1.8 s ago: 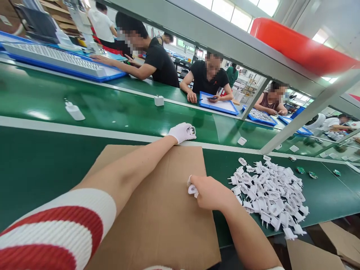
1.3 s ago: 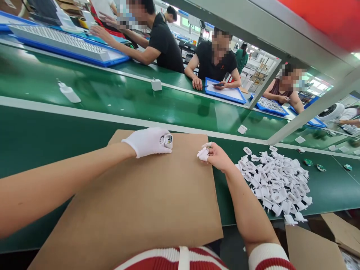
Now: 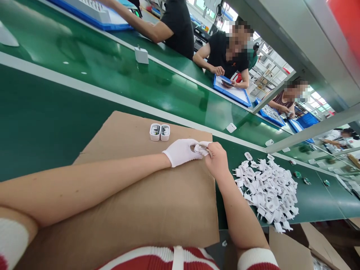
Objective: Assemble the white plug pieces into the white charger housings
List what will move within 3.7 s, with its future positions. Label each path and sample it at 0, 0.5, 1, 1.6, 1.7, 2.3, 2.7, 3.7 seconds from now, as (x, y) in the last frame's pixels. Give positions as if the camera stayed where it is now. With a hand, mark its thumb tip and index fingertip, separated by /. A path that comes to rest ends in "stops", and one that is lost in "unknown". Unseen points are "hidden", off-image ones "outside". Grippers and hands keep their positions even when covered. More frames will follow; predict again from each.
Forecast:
white charger housing: (197, 149) (201, 151) (190, 130) (178, 107) stops
white two-pin plug piece: (202, 150) (207, 151) (194, 126) (179, 101) stops
white charger housing: (231, 127) (231, 127) (231, 127) (220, 122) (221, 123) (204, 152) (202, 150) (205, 154)
white two-pin plug piece: hidden hidden (246, 157) (219, 159) (221, 159) (218, 154) (207, 150) (209, 155)
right hand: (208, 153)/(200, 150) (207, 150)/(204, 141) (241, 157)/(239, 154) (205, 156)/(210, 149) (207, 153)/(212, 149) (212, 148)/(210, 143) (212, 154)/(203, 149) (209, 155)/(203, 149)

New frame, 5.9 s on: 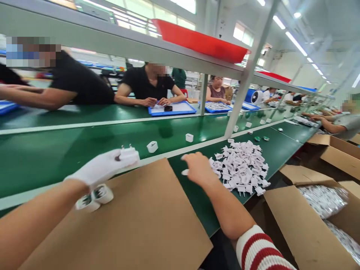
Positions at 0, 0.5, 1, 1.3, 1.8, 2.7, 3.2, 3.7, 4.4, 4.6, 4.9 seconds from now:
white charger housing: (152, 146) (152, 146) (108, 157) (108, 176) (112, 189) (103, 193) (110, 194) (100, 179) (88, 161) stops
white two-pin plug piece: hidden (190, 160) (162, 164) (153, 169) (139, 181) (100, 192) (105, 193) (95, 175) (83, 155) stops
white charger housing: (190, 137) (190, 137) (190, 137) (190, 137) (190, 137) (190, 137) (190, 137) (190, 137) (74, 163) (63, 154) (131, 170)
right hand: (185, 174)/(183, 165) (204, 164)/(198, 164) (175, 159)/(176, 155) (170, 165)/(172, 158) (166, 172)/(167, 166) (165, 175)/(148, 175) (165, 176)/(153, 179) (197, 163)/(195, 157) (169, 178)/(164, 174) (165, 179)/(160, 177) (168, 170)/(171, 167)

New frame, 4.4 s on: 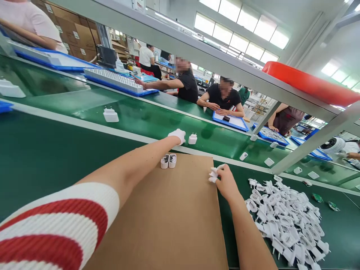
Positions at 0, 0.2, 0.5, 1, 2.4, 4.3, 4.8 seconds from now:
white charger housing: (182, 137) (184, 130) (207, 159) (201, 167) (198, 167) hidden hidden
left hand: (187, 143)/(185, 137) (186, 137)/(186, 132) (202, 161)/(209, 158) (206, 176)/(206, 172) (209, 176)/(210, 172) unknown
right hand: (212, 178)/(210, 172) (210, 178)/(207, 173) (216, 171)/(218, 170) (218, 173)/(215, 171) (211, 174)/(204, 170) (251, 196)/(254, 186) (266, 225)/(272, 218)

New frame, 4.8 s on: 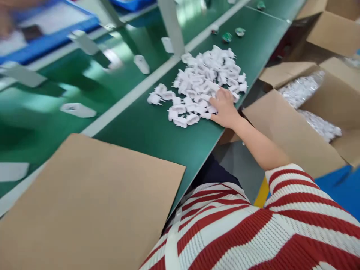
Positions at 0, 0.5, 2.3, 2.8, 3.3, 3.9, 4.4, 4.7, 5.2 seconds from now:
white charger housing: (11, 172) (11, 172) (92, 173) hidden hidden hidden (22, 227) stops
white charger housing: (141, 64) (141, 64) (82, 99) (83, 173) (53, 181) (45, 190) (38, 198) stops
white charger housing: (168, 45) (168, 45) (168, 45) (168, 45) (120, 82) (91, 169) (108, 155) (114, 151) (116, 152)
white two-pin plug piece: hidden hidden hidden hidden hidden hidden (153, 103) (140, 101) (73, 149)
right hand: (206, 115)/(207, 103) (193, 109)/(188, 106) (77, 107)/(69, 95) (85, 106)/(76, 88) (108, 95)/(104, 93) (106, 113)/(89, 103) (159, 104)/(147, 101) (147, 104)/(141, 104) (50, 160)/(77, 146)

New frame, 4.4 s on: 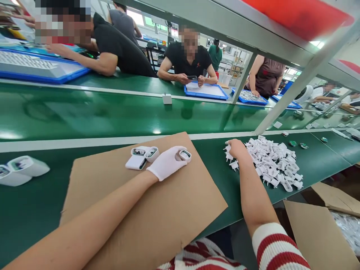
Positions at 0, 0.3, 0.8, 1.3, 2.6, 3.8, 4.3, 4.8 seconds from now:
white charger housing: (184, 155) (186, 155) (184, 156) (183, 156) (180, 157) (183, 157) (141, 129) outside
white two-pin plug piece: (228, 148) (226, 144) (192, 149) (198, 152) (184, 155) (188, 155) (143, 124) (127, 124)
white two-pin plug piece: hidden hidden hidden hidden hidden hidden (230, 143) (203, 143)
left hand: (186, 161)/(185, 151) (190, 161)/(188, 152) (189, 160)/(188, 155) (189, 160)/(187, 155) (187, 159)/(184, 161) (190, 157)/(185, 157) (154, 126)/(144, 119) (162, 157)/(156, 153)
right hand: (233, 151)/(226, 144) (229, 148)/(225, 145) (191, 149)/(194, 147) (198, 152)/(197, 150) (195, 159)/(184, 157) (193, 154)/(188, 144) (232, 149)/(229, 141) (197, 146)/(196, 143)

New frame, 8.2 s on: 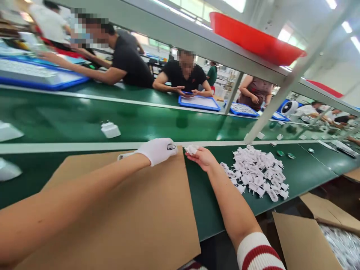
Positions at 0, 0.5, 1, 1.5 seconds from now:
white charger housing: (170, 148) (158, 162) (165, 165) (169, 165)
white two-pin plug piece: (191, 150) (170, 159) (175, 158) (178, 157)
left hand: (175, 152)/(172, 150) (172, 164)/(170, 162) (175, 175)/(170, 154) (176, 173)/(178, 162)
right hand: (187, 148)/(188, 148) (170, 159)/(167, 157) (169, 157)/(174, 155) (175, 156)/(176, 154)

